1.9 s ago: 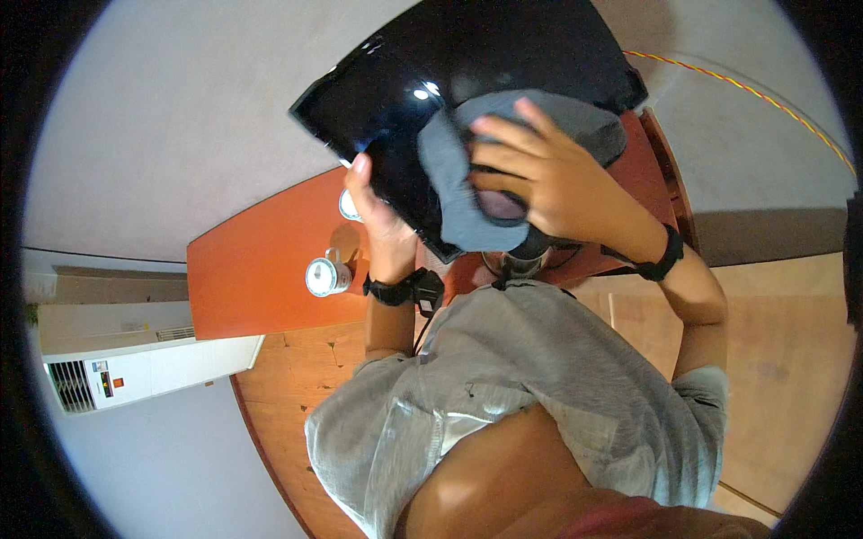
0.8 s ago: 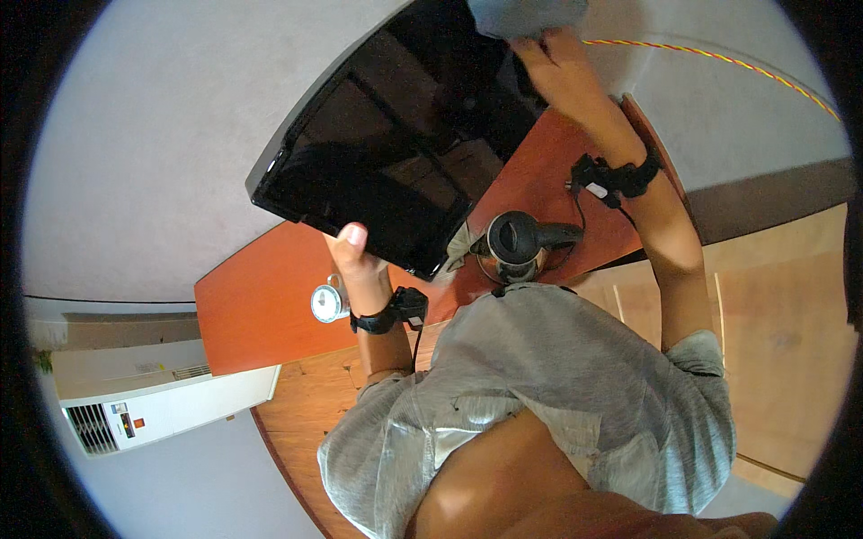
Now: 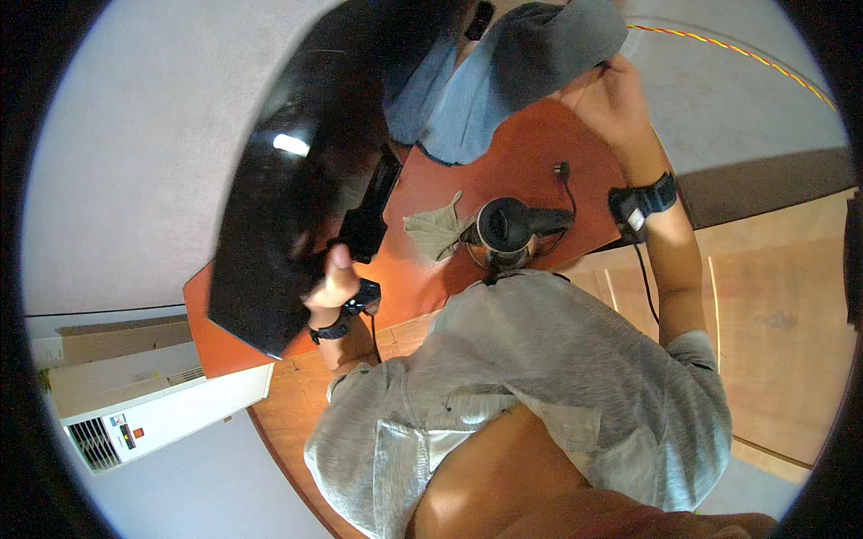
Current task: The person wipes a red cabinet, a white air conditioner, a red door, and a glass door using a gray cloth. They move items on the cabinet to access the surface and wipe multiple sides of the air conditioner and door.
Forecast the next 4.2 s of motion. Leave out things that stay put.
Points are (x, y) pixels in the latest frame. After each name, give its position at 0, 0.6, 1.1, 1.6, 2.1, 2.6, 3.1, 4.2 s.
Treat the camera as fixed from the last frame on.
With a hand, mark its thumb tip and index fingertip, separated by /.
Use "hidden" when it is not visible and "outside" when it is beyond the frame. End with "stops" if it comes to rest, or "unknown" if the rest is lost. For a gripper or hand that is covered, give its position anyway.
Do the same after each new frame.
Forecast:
gray cleaning cloth: (499, 74) (637, 100) (571, 99) (558, 120) (605, 126) (696, 139) (617, 155) (628, 151)
black rectangular tray: (324, 162) (524, 153) (494, 125) (491, 147) (490, 150) (487, 150) (495, 145) (495, 145)
white lidded teacup: (347, 222) (347, 222) (347, 222) (347, 222) (347, 222) (347, 222) (347, 222) (413, 139)
left hand: (333, 248)/(268, 210) (428, 189)/(465, 178) (408, 155)/(427, 128) (420, 177)/(429, 147) (430, 177)/(434, 150) (432, 172)/(434, 150) (446, 246)/(441, 224) (424, 157)/(413, 118)
right hand: (604, 40)/(572, 25) (634, 112)/(623, 90) (565, 105)/(564, 89) (549, 124)/(550, 108) (610, 106)/(621, 106) (712, 129)/(709, 122) (621, 153)/(633, 141) (649, 207)/(653, 203)

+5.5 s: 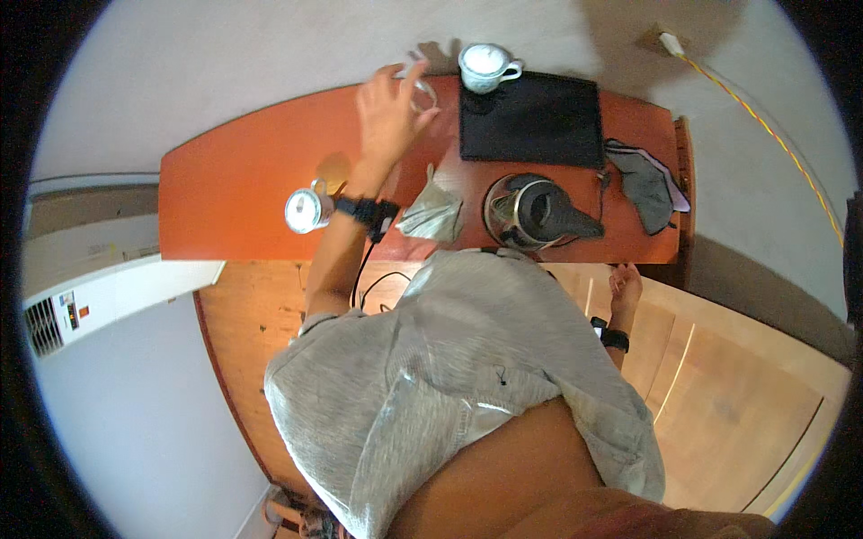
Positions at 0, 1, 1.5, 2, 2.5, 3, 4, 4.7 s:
white lidded teacup: (307, 210) (366, 166) (494, 112) stops
steel electric kettle: (530, 213) (530, 213) (530, 213) (534, 216) (536, 211) (550, 205) (528, 222) (522, 225)
left hand: (432, 113)/(421, 64) (367, 186)/(362, 139) (486, 132)/(502, 90) (490, 135)/(508, 85) (510, 246)/(514, 221) (523, 244)/(530, 162) (493, 245)/(501, 194) (494, 197)/(501, 210)
right hand: (634, 267)/(628, 264) (638, 249)/(635, 243) (617, 257)/(620, 245) (583, 245)/(596, 222) (591, 235)/(598, 218) (602, 228)/(613, 212) (580, 256)/(588, 236) (553, 262)/(561, 238)

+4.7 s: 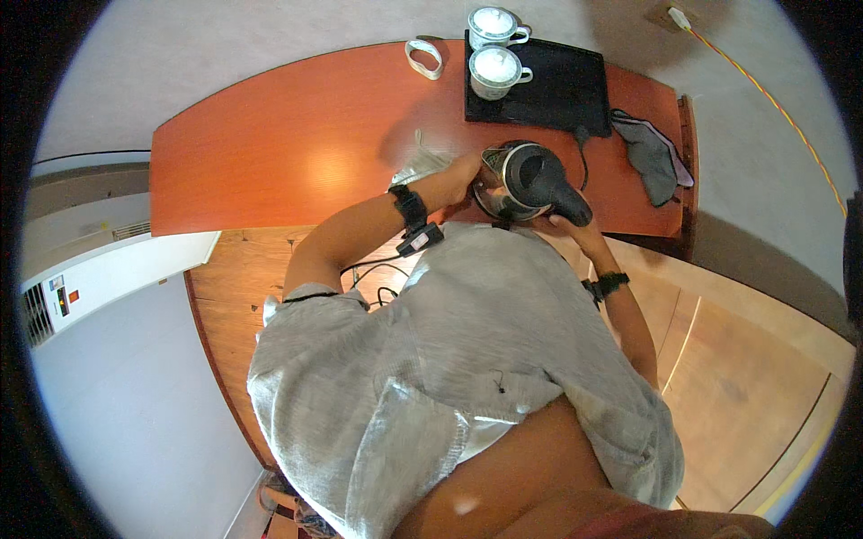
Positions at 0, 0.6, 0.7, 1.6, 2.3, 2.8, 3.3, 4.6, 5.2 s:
gray cleaning cloth: (653, 156) (653, 156) (653, 156) (653, 156) (651, 162) (627, 181) (598, 219) (352, 344) (377, 331)
steel electric kettle: (522, 181) (541, 184) (544, 184) (604, 73) (586, 65) stops
small pale gray-green rag: (422, 164) (422, 164) (422, 164) (422, 164) (406, 181) (463, 133) (502, 138) stops
left hand: (495, 155)/(502, 167) (518, 153)/(532, 169) (519, 152)/(531, 170) (558, 85)/(566, 100) (451, 212)/(460, 183) (501, 158)/(504, 139) (501, 255)/(501, 239) (352, 337)/(344, 320) (401, 330)/(399, 311)
right hand: (553, 215)/(559, 195) (573, 218)/(575, 204) (576, 217)/(578, 201) (631, 113)/(633, 99) (666, 167)/(676, 155) (625, 190)/(643, 173) (596, 227)/(600, 213) (356, 324)/(362, 315) (366, 346)/(373, 339)

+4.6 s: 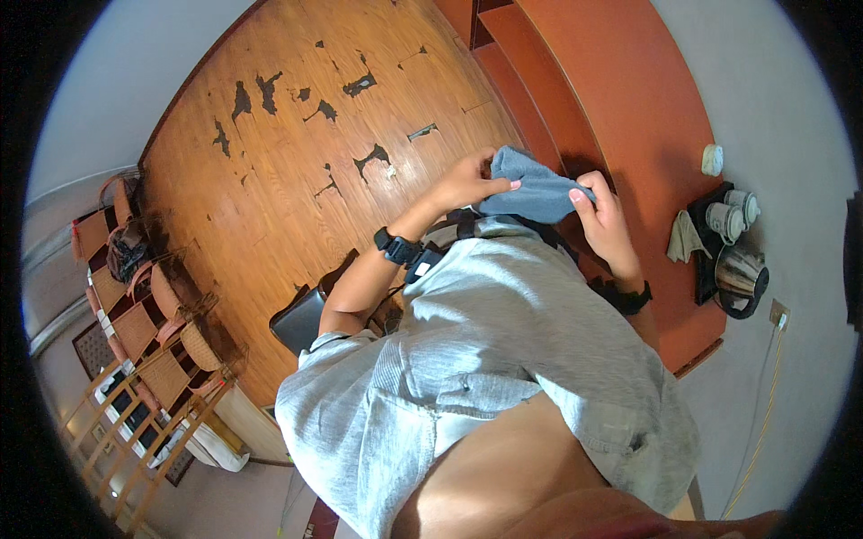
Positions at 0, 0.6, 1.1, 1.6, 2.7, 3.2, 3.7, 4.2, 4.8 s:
gray cleaning cloth: (531, 191) (509, 167) (397, 90) outside outside outside outside outside outside
left hand: (515, 183)/(513, 163) (496, 222)/(516, 211) (418, 138)/(421, 133) (375, 13)/(369, 8) outside outside/(460, 2) (466, 21)/(462, 26) outside outside
right hand: (574, 191)/(578, 193) (521, 205)/(523, 207) (480, 130)/(489, 117) (458, 16)/(465, 20) outside (481, 15)/(478, 14) (482, 46)/(481, 44) outside outside

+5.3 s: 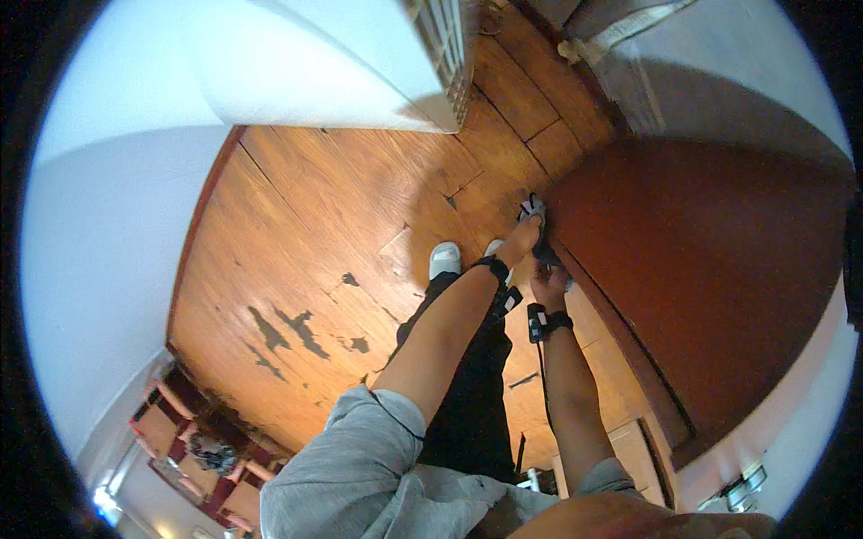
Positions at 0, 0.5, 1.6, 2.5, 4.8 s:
gray cleaning cloth: (538, 229) (533, 228) (585, 203) (594, 218) (778, 229)
left hand: (534, 222)/(538, 223) (521, 234)/(524, 224) (598, 222)/(600, 209) (597, 212)/(596, 222) (795, 351)/(815, 311)
right hand: (547, 262)/(544, 256) (524, 315)/(522, 288) (528, 226)/(526, 224) (520, 272)/(525, 263) (434, 274)/(428, 269)

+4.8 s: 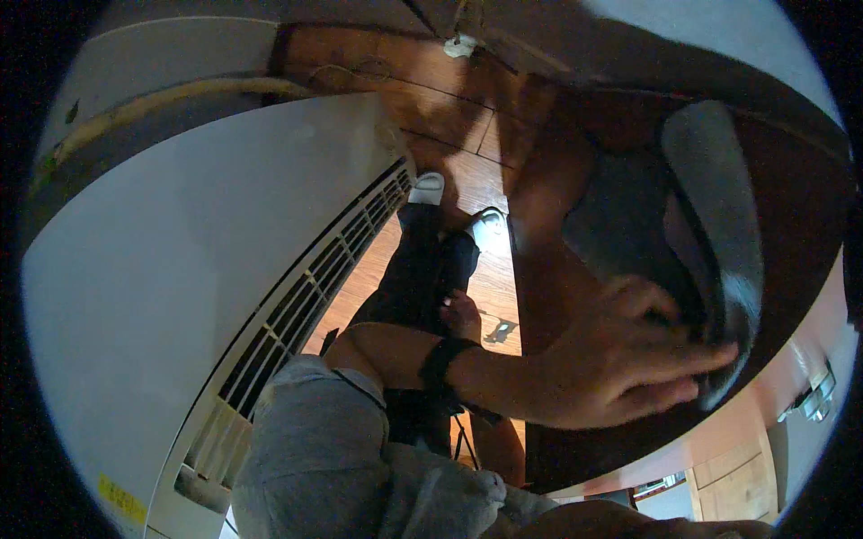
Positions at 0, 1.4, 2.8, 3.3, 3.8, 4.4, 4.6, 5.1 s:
gray cleaning cloth: (681, 229) (489, 352) hidden hidden hidden hidden hidden (129, 450)
left hand: (685, 392)/(729, 347) (486, 425)/(480, 412) unknown
right hand: (460, 291)/(456, 286) (456, 346)/(468, 316) unknown

